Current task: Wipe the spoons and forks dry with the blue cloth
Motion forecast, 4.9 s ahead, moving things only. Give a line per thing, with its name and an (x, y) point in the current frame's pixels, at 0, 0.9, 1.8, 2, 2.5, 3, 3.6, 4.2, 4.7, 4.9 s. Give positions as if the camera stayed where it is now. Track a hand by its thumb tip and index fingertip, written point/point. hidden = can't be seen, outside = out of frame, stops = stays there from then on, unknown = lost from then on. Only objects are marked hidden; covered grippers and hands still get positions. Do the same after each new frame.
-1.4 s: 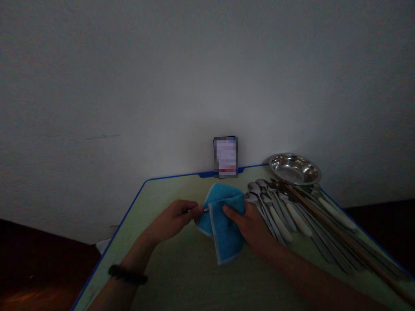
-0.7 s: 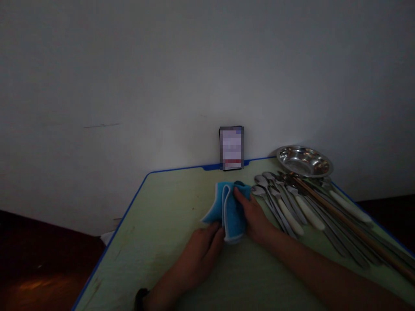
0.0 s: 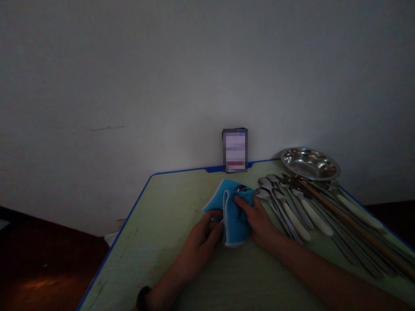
metal spoon: (222, 217) (215, 219) (211, 210) (214, 212) (216, 213) (216, 213) (217, 216) (217, 221) stops
left hand: (223, 224)/(227, 219) (215, 221)/(215, 212) (201, 212)/(203, 210) (206, 214)/(206, 213) (203, 212)/(205, 212) (208, 214)/(211, 214) (213, 217)/(211, 235) (215, 227)/(215, 238) stops
right hand: (235, 196)/(235, 193) (238, 193)/(237, 188) (235, 208)/(234, 198) (236, 194)/(232, 194) (233, 207)/(233, 200) (232, 200)/(232, 196) (240, 190)/(234, 191) (239, 191)/(236, 192) (237, 195)/(233, 196) (236, 201)/(235, 200)

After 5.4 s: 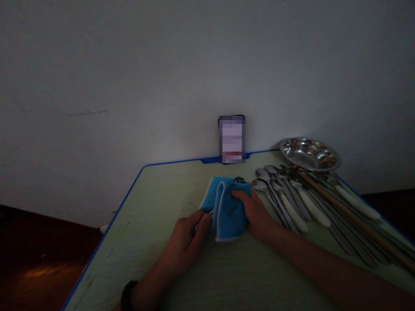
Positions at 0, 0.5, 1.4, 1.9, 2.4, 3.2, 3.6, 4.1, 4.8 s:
blue cloth: (227, 206) (225, 207) (225, 204) (226, 206) (226, 208) (226, 244) (230, 258) (221, 257) (224, 255)
metal spoon: (212, 213) (212, 214) (213, 216) (210, 220) (211, 212) (222, 239) (231, 239) (204, 213) (207, 214)
left hand: (210, 218)/(209, 233) (210, 218)/(208, 235) (210, 221)/(205, 239) (209, 225)/(205, 243) (204, 214)/(199, 234) (196, 210)/(197, 217) (209, 219)/(207, 223) (177, 192)/(181, 197) (187, 203)/(187, 212)
right hand: (232, 191)/(229, 190) (233, 186)/(230, 186) (232, 189)/(231, 184) (237, 186)/(233, 200) (230, 192)/(228, 188) (214, 217)/(218, 221) (210, 232)/(217, 232) (208, 226)/(216, 234) (210, 221)/(218, 232)

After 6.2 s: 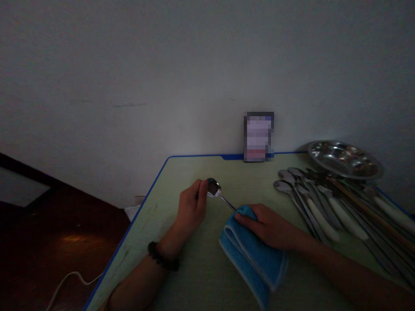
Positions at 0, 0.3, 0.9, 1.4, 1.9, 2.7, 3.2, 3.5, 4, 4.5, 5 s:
blue cloth: (253, 252) (252, 251) (245, 242) (244, 240) (248, 185) (234, 209) (247, 207) (246, 202) (241, 202) (244, 204) (238, 211)
metal spoon: (230, 205) (234, 208) (225, 194) (206, 180) (213, 187) (209, 179) (235, 196) (236, 199) (238, 199) (236, 200) (235, 197)
left hand: (207, 183)/(211, 195) (221, 195)/(221, 207) (207, 178)/(211, 185) (217, 186)/(220, 187) (214, 188)/(218, 197) (211, 184)/(219, 189) (232, 205)/(230, 217) (234, 208)/(235, 215) (235, 208)/(236, 217) (235, 208)/(236, 216) (233, 205)/(232, 216)
right hand: (235, 216)/(247, 229) (235, 214)/(248, 230) (238, 208)/(244, 222) (236, 211)/(238, 219) (271, 173)/(251, 172) (251, 210)/(247, 201) (255, 187)/(251, 187) (259, 185)/(253, 177) (251, 197)/(249, 188) (253, 195)/(252, 176) (245, 191)/(246, 194)

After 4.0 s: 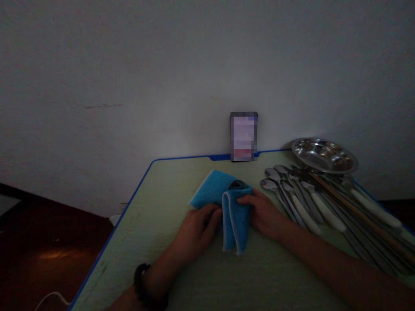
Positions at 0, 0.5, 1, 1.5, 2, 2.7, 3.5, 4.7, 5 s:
blue cloth: (227, 205) (230, 207) (224, 214) (225, 206) (225, 207) (227, 199) (226, 197) (229, 197) (229, 198)
left hand: (221, 212)/(223, 220) (221, 211)/(223, 219) (219, 208)/(218, 220) (224, 216)/(221, 230) (220, 212)/(219, 225) (221, 211)/(220, 225) (225, 216)/(218, 226) (214, 208)/(216, 209) (210, 210)/(212, 208)
right hand: (236, 200)/(234, 190) (238, 197)/(238, 177) (230, 194)/(232, 196) (238, 193)/(238, 188) (237, 192)/(245, 201) (238, 191)/(240, 192) (234, 197)/(243, 174) (243, 200)/(240, 191) (237, 198)/(237, 190)

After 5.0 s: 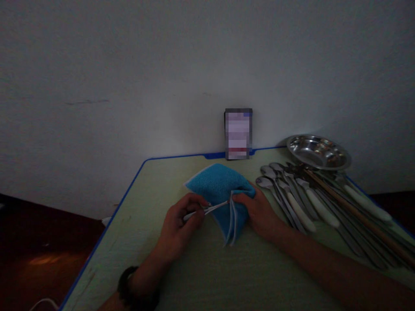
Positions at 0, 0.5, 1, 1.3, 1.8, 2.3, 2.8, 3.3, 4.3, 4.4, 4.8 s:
left hand: (204, 211)/(206, 208) (208, 210)/(208, 210) (201, 204)/(201, 201) (203, 206)/(204, 204) (205, 204)/(205, 203) (209, 208)/(204, 224) stops
right hand: (232, 197)/(231, 189) (236, 187)/(233, 191) (233, 201)/(232, 194) (228, 201)/(229, 197) (239, 186)/(239, 200) (228, 195)/(229, 191) (239, 186)/(236, 198) (234, 188)/(233, 192) (236, 187)/(232, 191) (237, 185)/(232, 189) (233, 189)/(232, 192)

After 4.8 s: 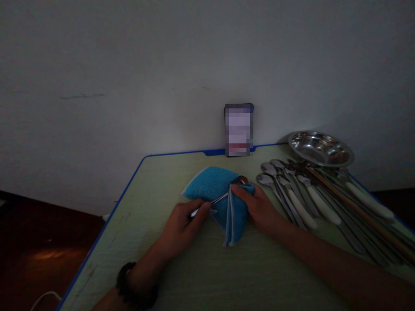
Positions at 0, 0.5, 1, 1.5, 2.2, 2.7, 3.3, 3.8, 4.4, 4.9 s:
blue cloth: (222, 198) (222, 199) (222, 199) (224, 197) (235, 199) (234, 198) (220, 198) (220, 198) (224, 184) (221, 187)
metal spoon: (219, 199) (220, 198) (220, 198) (219, 194) (217, 191) (217, 193) (217, 195) (211, 205) (204, 218) hidden
left hand: (210, 205)/(205, 222) (210, 206)/(205, 223) (211, 207)/(209, 221) (207, 204)/(209, 211) (207, 202)/(209, 205) (207, 204)/(208, 207) (215, 217)/(213, 229) (208, 230)/(211, 239) (224, 230)/(216, 216) (220, 218)/(210, 227)
right hand: (233, 186)/(232, 189) (231, 193)/(231, 190) (229, 192)/(229, 186) (232, 190)/(231, 180) (255, 170)/(231, 176) (249, 176)/(240, 180) (233, 189)/(230, 175) (239, 181)/(230, 175) (247, 172)/(240, 173) (231, 190)/(227, 178)

